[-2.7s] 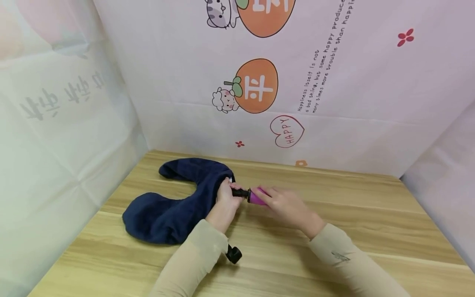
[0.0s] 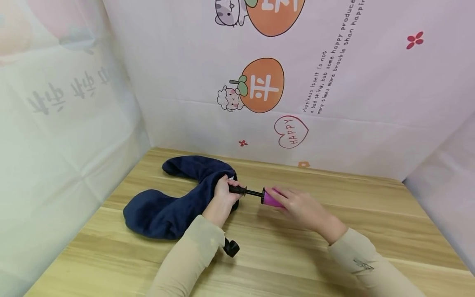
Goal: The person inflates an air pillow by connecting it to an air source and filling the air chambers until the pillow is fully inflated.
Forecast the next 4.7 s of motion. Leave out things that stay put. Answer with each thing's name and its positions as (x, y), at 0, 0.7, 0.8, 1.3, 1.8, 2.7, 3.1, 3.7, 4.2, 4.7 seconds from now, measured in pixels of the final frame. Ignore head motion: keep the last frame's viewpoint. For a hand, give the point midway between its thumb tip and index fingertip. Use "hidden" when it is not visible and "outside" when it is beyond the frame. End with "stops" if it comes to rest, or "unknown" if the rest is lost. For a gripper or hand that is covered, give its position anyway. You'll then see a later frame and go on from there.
pink and black hand air pump: (272, 197) (261, 195) (260, 196) (275, 198) (260, 196) (265, 198) (268, 199) (265, 196) (268, 198) (280, 200)
right hand: (275, 200) (263, 199) (262, 199) (280, 200) (264, 199) (268, 199) (270, 199) (267, 198) (271, 199) (281, 201)

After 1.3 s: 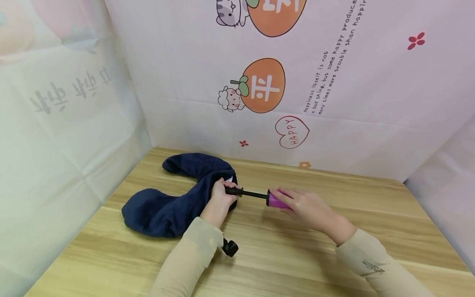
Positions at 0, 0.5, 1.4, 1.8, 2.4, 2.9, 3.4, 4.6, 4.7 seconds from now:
pink and black hand air pump: (276, 199) (261, 197) (266, 199) (269, 200) (266, 197) (269, 198) (281, 200) (276, 201) (265, 198)
right hand: (281, 201) (265, 199) (269, 200) (271, 200) (268, 198) (272, 199) (282, 202) (279, 201) (267, 200)

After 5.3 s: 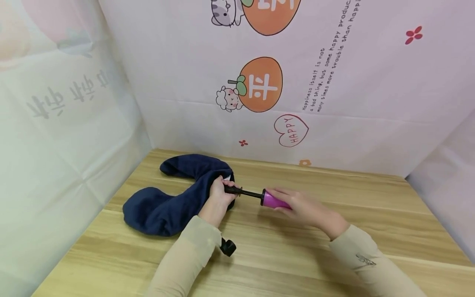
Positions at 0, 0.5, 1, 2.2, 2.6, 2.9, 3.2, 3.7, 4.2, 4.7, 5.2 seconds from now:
navy U-shaped inflatable neck pillow: (188, 203) (190, 205) (185, 203) (173, 203) (177, 203) (180, 204) stops
pink and black hand air pump: (272, 199) (259, 197) (266, 200) (272, 199) (264, 199) (262, 197) (271, 199) (259, 197) (274, 199) (255, 198) (271, 201)
left hand: (226, 178) (228, 180) (225, 179) (214, 177) (219, 178) (221, 177) (220, 177) (225, 178) (219, 178) stops
right hand: (275, 200) (261, 198) (268, 200) (275, 195) (267, 196) (265, 195) (275, 196) (262, 194) (278, 197) (255, 193) (274, 197)

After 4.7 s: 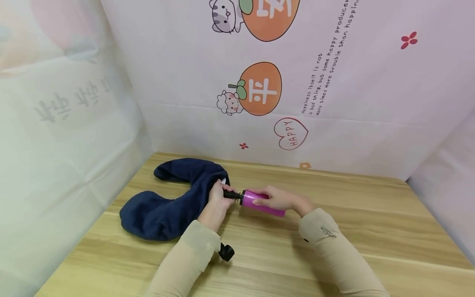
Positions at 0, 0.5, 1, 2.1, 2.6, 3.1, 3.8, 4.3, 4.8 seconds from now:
pink and black hand air pump: (255, 200) (271, 203) (254, 200) (258, 200) (267, 202) (265, 201) (266, 201) (260, 199) (264, 202)
right hand: (256, 196) (274, 199) (257, 196) (260, 197) (271, 198) (266, 198) (269, 198) (262, 196) (266, 199)

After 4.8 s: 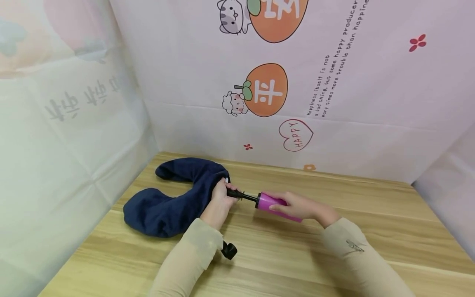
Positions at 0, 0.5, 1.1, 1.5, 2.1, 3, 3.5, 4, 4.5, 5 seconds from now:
pink and black hand air pump: (268, 203) (268, 202) (271, 202) (281, 204) (263, 201) (262, 201) (270, 203) (260, 199) (267, 202) (275, 203)
right hand: (270, 200) (271, 199) (274, 200) (285, 202) (264, 198) (264, 199) (274, 200) (261, 196) (268, 200) (279, 202)

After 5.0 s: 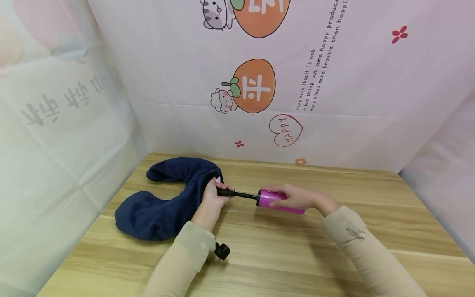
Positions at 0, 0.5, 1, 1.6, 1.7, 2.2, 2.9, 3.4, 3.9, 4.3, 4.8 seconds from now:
pink and black hand air pump: (268, 199) (271, 200) (273, 201) (275, 200) (274, 199) (255, 197) (260, 198) (253, 196) (263, 198) (264, 197) (252, 195)
right hand: (271, 198) (274, 199) (277, 202) (284, 200) (282, 199) (260, 197) (272, 199) (264, 196) (279, 199) (277, 198) (264, 196)

